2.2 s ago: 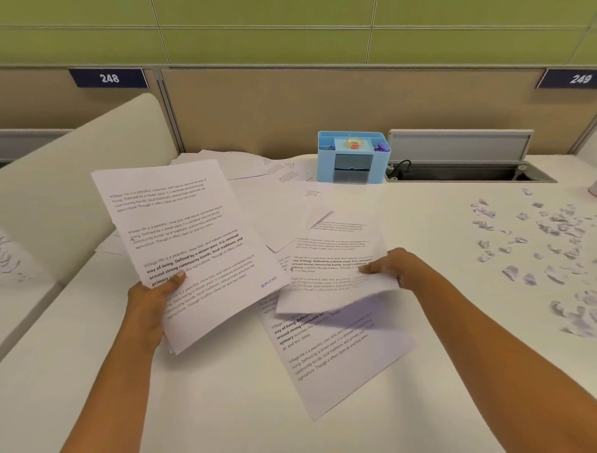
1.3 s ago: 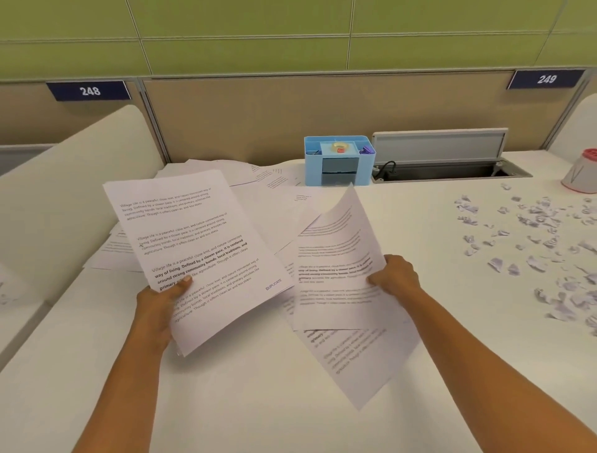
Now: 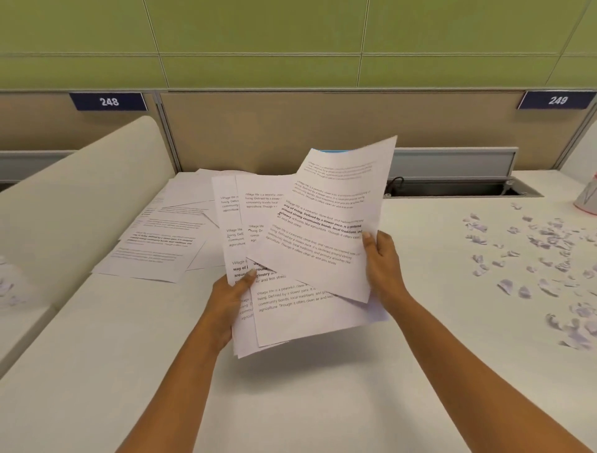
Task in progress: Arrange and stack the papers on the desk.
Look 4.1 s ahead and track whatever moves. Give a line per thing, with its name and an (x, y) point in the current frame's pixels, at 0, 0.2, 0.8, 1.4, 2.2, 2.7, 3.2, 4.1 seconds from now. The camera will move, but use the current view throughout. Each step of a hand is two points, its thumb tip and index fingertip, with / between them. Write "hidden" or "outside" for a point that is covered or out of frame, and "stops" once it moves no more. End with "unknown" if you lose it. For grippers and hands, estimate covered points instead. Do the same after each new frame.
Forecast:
stack of printed papers: (280, 271) (279, 270) (304, 245) (312, 244) (316, 276) (280, 255) (275, 230) (274, 238)
left hand: (256, 269)/(263, 267) (250, 269)/(257, 265) (265, 261)/(268, 255) (287, 278)/(283, 247) (262, 282)/(265, 279) (264, 261)/(260, 260) (249, 261)/(245, 254) (200, 269)/(186, 251)
right hand: (367, 230)/(360, 230) (372, 230)/(358, 234) (356, 247)/(351, 238) (333, 261)/(335, 243) (331, 275)/(333, 259) (306, 272)/(310, 265) (291, 265)/(293, 252) (295, 260)/(294, 254)

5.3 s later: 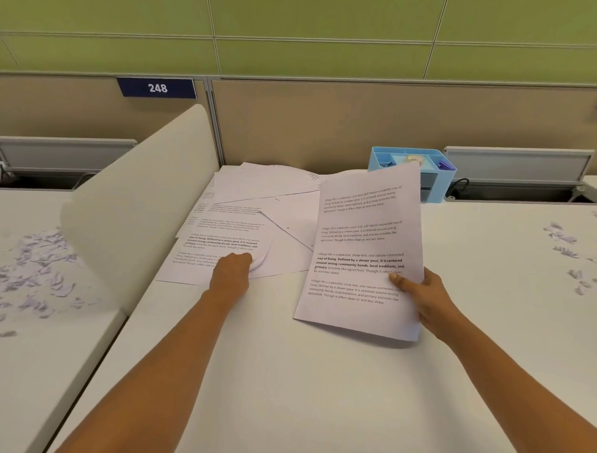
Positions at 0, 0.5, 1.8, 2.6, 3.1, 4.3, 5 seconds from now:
stack of printed papers: (366, 252) (358, 266) (267, 276) (230, 284) (239, 281) (260, 286) (291, 302)
printed paper sheet: (216, 243) (231, 252) (245, 260) hidden hidden hidden hidden
printed paper sheet: (294, 217) (294, 217) (294, 217) (311, 234) (340, 215) (338, 318) (368, 305)
left hand: (237, 270)/(244, 262) (253, 251)/(261, 236) (233, 275)/(231, 254) (203, 289)/(194, 269) (215, 287)/(208, 266) (243, 293)/(242, 278) (282, 304)/(281, 293)
right hand: (389, 275)/(389, 265) (384, 278)/(383, 266) (317, 234)/(301, 252) (349, 249)/(347, 233) (383, 232)/(384, 222) (351, 210)/(339, 210) (312, 220)/(307, 205)

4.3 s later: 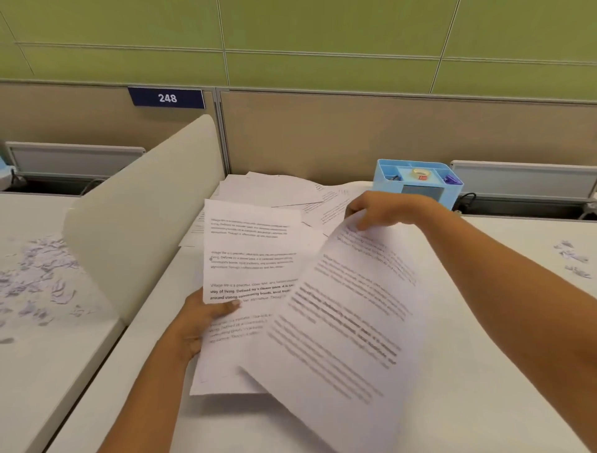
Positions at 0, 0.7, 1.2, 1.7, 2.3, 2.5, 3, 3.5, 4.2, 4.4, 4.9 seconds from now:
stack of printed papers: (261, 299) (292, 317) (287, 308) (322, 266) (332, 225) (325, 238) (343, 217) (343, 236) (376, 250) (367, 257) (380, 255)
printed paper sheet: (340, 332) (371, 319) (357, 303) hidden hidden hidden hidden hidden hidden hidden hidden
printed paper sheet: (307, 261) (307, 261) (307, 261) (307, 261) (307, 261) (307, 261) (307, 261) (307, 261) (307, 261) (259, 257) (264, 250)
left hand: (243, 306)/(243, 290) (282, 319)/(282, 307) (269, 310)/(272, 299) (287, 261)/(288, 249) (302, 276)/(299, 257) (300, 281)/(295, 261) (306, 255)/(301, 231) (306, 267)/(306, 254) (265, 291)/(264, 274) (258, 291)/(258, 277) (238, 278)/(248, 271)
right hand: (356, 224)/(343, 223) (316, 232)/(311, 217) (379, 225)/(395, 233) (355, 249)/(356, 238) (351, 272)/(350, 254) (360, 281)/(349, 260) (362, 252)/(363, 230) (363, 267)/(358, 255) (391, 270)/(389, 261) (382, 275)/(379, 265) (395, 273)/(394, 264)

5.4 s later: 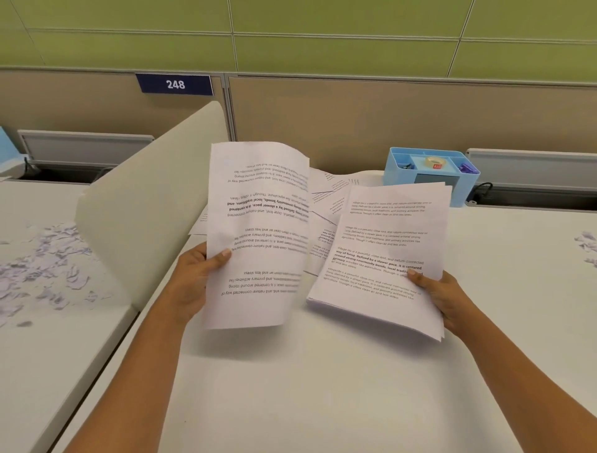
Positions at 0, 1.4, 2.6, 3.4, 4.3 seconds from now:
stack of printed papers: (387, 254) (359, 343) (297, 307) (246, 222) (225, 266)
printed paper sheet: (258, 234) (298, 306) hidden hidden hidden
printed paper sheet: hidden (371, 241) (371, 241) (371, 241) (347, 270)
left hand: (239, 254)/(243, 244) (289, 223)/(293, 234) (237, 260)/(234, 245) (228, 254)/(223, 243) (213, 278)/(209, 266)
right hand: (403, 267)/(401, 263) (364, 264)/(346, 275) (334, 283)/(324, 276) (289, 254)/(284, 247) (349, 252)/(355, 244)

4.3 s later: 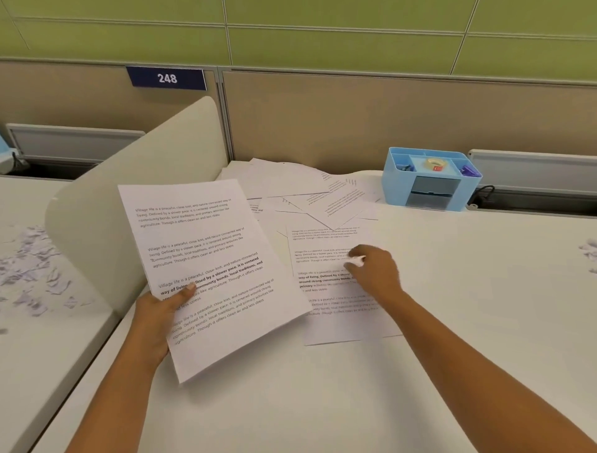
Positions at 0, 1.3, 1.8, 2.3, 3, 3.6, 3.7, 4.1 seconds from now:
stack of printed papers: (210, 273) (209, 278) (208, 281) (212, 281) (213, 292) (200, 316) (199, 320) (193, 329)
printed paper sheet: (338, 280) (327, 334) (331, 364) stops
printed paper sheet: (334, 203) (334, 203) (345, 237) (340, 236) (361, 266) (399, 251) (381, 264) (386, 298)
left hand: (197, 286)/(194, 273) (197, 289)/(195, 275) (195, 293)/(194, 278) (197, 291)/(195, 277) (196, 305)/(194, 289) (181, 331)/(183, 310) (181, 333)/(181, 313) (175, 341)/(176, 317)
right hand: (342, 259)/(348, 250) (323, 251)/(337, 242) (327, 267)/(352, 250) (362, 257)/(357, 253) (413, 267)/(398, 273) (462, 266)/(482, 257) (450, 278)/(461, 270) (465, 295)/(467, 286)

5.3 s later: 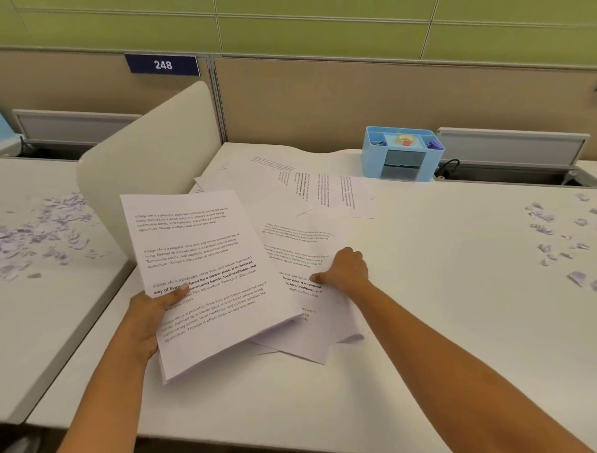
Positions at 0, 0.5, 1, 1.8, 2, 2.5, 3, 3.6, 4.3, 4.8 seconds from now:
stack of printed papers: (205, 278) (197, 276) (227, 273) (279, 268) (278, 225) (273, 193) (258, 204) (265, 209) (280, 215) (359, 232)
printed paper sheet: (340, 318) (404, 291) (403, 262) hidden hidden hidden hidden hidden hidden hidden
printed paper sheet: (298, 280) (341, 261) (318, 210) hidden hidden hidden hidden hidden hidden hidden
left hand: (192, 290)/(191, 279) (183, 287)/(180, 274) (219, 275)/(219, 266) (250, 270)/(253, 252) (250, 251)/(249, 234) (251, 216)/(244, 194) (239, 198)/(226, 164) (245, 244)/(240, 220) (253, 234)/(255, 231) (263, 234)/(258, 219)
right hand: (310, 274)/(343, 256) (367, 254)/(373, 235) (364, 209)/(356, 190) (307, 253)/(301, 244) (310, 225)/(309, 212) (299, 219)/(301, 196) (294, 198)/(296, 174) (292, 244)/(292, 224) (308, 245)/(303, 237) (372, 249)/(377, 244)

